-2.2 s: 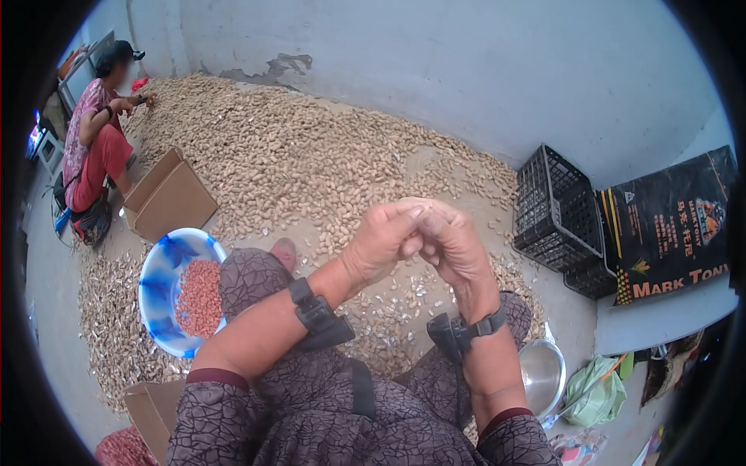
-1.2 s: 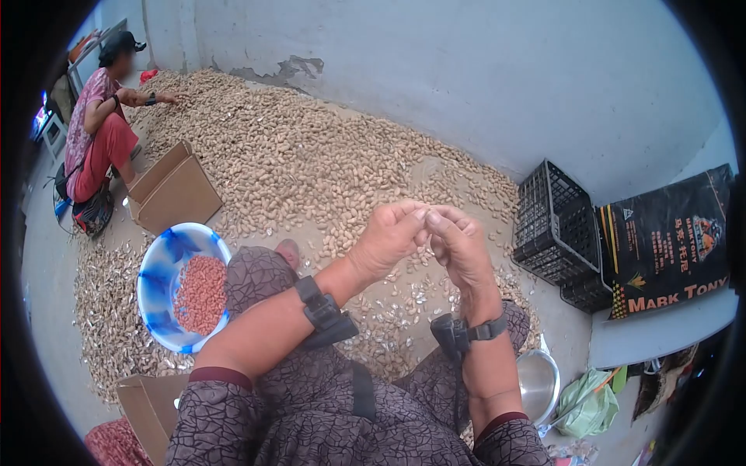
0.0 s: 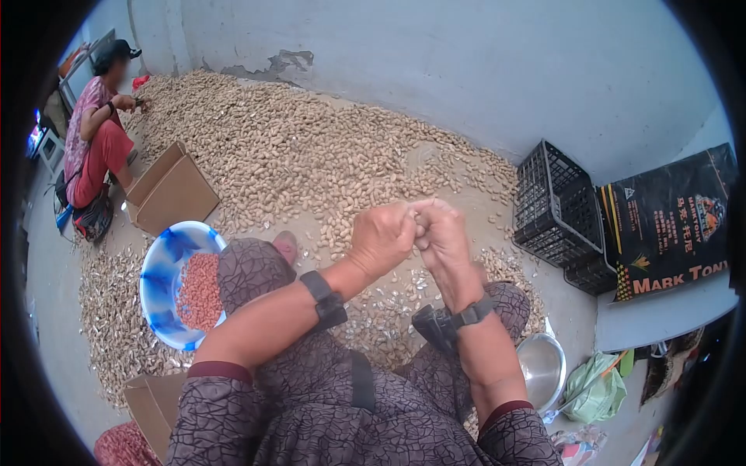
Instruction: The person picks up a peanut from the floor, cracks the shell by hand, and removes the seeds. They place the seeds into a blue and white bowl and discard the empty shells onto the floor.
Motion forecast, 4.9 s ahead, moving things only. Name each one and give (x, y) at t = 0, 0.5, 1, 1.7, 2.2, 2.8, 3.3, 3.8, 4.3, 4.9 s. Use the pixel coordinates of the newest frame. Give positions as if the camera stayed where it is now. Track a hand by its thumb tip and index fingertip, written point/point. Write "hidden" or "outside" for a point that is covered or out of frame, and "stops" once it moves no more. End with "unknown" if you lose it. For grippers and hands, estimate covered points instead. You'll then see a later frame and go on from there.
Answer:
peanut in tan shell: (416, 217) (407, 212) (399, 206) (400, 209) (407, 219) (402, 235) (398, 225) hidden hidden hidden
red peanut seeds: hidden hidden hidden (391, 218) (391, 227) (385, 232) (379, 237) hidden hidden hidden
left hand: (412, 211)/(409, 222) (400, 202)/(397, 217) (387, 181)/(403, 198) (391, 195)/(395, 208) (395, 210)/(405, 211) (394, 226)/(398, 230) (391, 221)/(397, 225) (351, 173)/(360, 183) (176, 212)/(180, 220) (224, 156)/(236, 155)
right hand: (419, 213)/(410, 208) (414, 212)/(407, 207) (411, 208)/(411, 204) (414, 213)/(409, 202) (423, 212)/(417, 207) (413, 226)/(406, 224) (414, 223)/(408, 220) (438, 220)/(429, 217) (430, 215)/(431, 217) (431, 178)/(405, 204)

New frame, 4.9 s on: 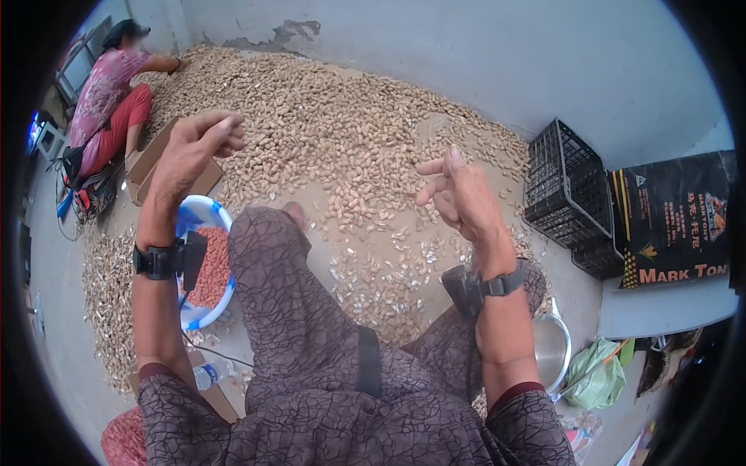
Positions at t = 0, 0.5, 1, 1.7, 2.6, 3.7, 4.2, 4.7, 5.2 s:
peanut in tan shell: hidden hidden (437, 181) (436, 176) (438, 186) hidden hidden (439, 181) (427, 165)
left hand: (229, 121)/(242, 121) (442, 203)/(450, 195) (432, 180)/(434, 173) (431, 169)/(435, 174) (444, 198)/(454, 190) (442, 202)/(454, 188) (446, 209)/(455, 200) (439, 204)/(451, 189) (423, 162)/(435, 166)
right hand: (453, 147)/(423, 173) (473, 149)/(423, 180) (448, 179)/(444, 178) (445, 179)/(448, 174) (427, 197)/(414, 168) (431, 188)/(417, 175) (433, 186)/(422, 171) (426, 186)/(416, 174) (417, 178)/(411, 166)

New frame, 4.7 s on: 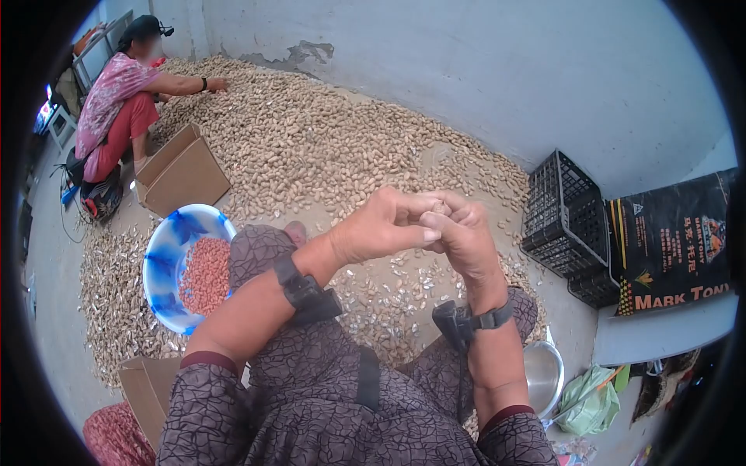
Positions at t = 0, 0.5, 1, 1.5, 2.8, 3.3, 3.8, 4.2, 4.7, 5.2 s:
peanut in tan shell: (438, 209) (428, 193) (420, 193) (414, 192) hidden hidden hidden hidden hidden hidden
left hand: (437, 231)/(449, 216) (424, 190)/(435, 195) (424, 193)/(431, 195) (408, 184)/(417, 194) (366, 170)/(379, 168) (340, 122)/(354, 127) (292, 113)/(305, 111) (284, 117)/(304, 114) (310, 115)/(331, 115) (326, 119)/(343, 121)
right hand: (426, 213)/(417, 202) (418, 205)/(413, 194) (435, 185)/(432, 200) (424, 194)/(419, 203) (422, 243)/(423, 248) (385, 243)/(388, 251) (343, 265)/(346, 264) (337, 267)/(342, 265) (351, 274)/(350, 275) (373, 270)/(370, 269)

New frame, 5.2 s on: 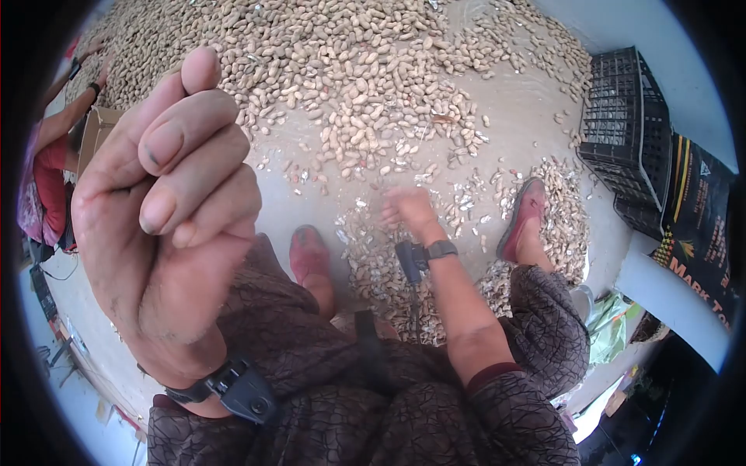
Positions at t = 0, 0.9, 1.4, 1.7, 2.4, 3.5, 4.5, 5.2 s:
red peanut seeds: hidden hidden (230, 353) (279, 356) hidden hidden hidden hidden
left hand: (168, 81)/(225, 55) (102, 314)/(146, 272) (123, 332)/(244, 330) (184, 352)/(310, 350) unknown
right hand: (392, 198)/(387, 196) (405, 205)/(399, 204) (396, 310)/(357, 268) outside (406, 262)/(396, 273) (332, 183)/(330, 184) (297, 173)/(293, 171) (350, 205)/(348, 203)

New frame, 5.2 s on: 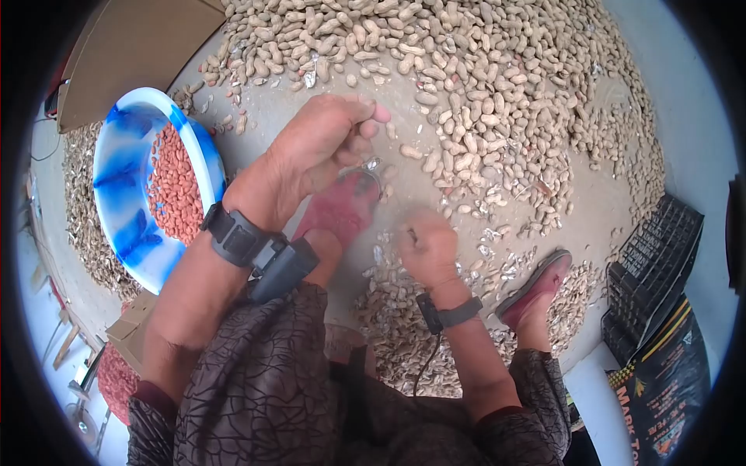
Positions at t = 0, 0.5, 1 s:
right hand: (411, 230)/(411, 227) (441, 211)/(432, 205) (409, 223)/(418, 222)

